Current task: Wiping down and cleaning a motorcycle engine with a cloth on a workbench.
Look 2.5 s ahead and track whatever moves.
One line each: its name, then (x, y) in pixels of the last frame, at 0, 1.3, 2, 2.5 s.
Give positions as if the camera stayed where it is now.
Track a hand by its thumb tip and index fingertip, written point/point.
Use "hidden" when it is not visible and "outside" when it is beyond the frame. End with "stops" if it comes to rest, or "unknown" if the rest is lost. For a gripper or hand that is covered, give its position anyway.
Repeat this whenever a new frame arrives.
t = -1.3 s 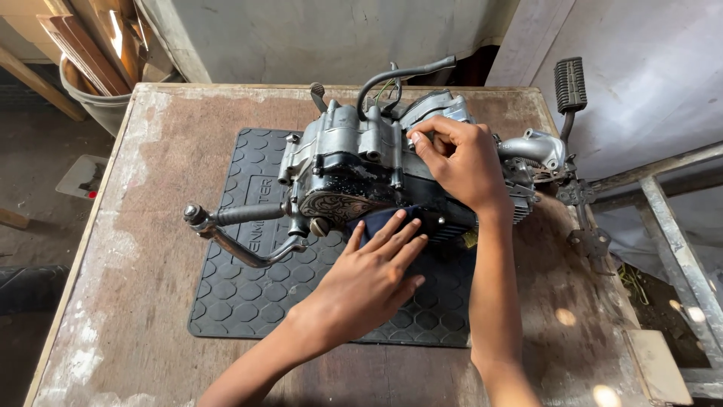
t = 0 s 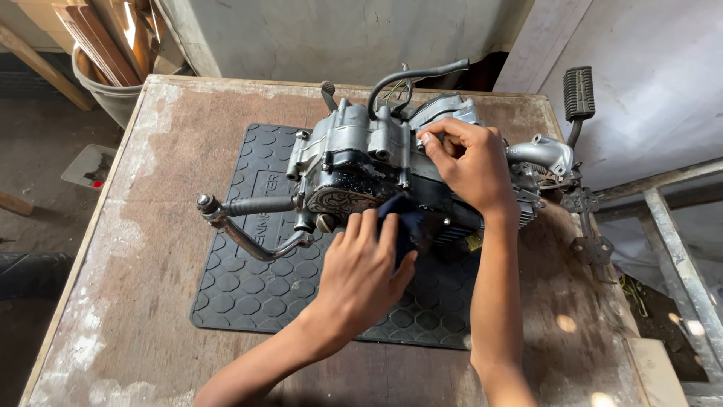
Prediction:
dark blue cloth: (404, 220) (388, 218) (391, 218) (394, 213)
left hand: (409, 253)/(387, 221) (430, 280)/(427, 218) (430, 279)/(432, 227) (430, 274)/(436, 219)

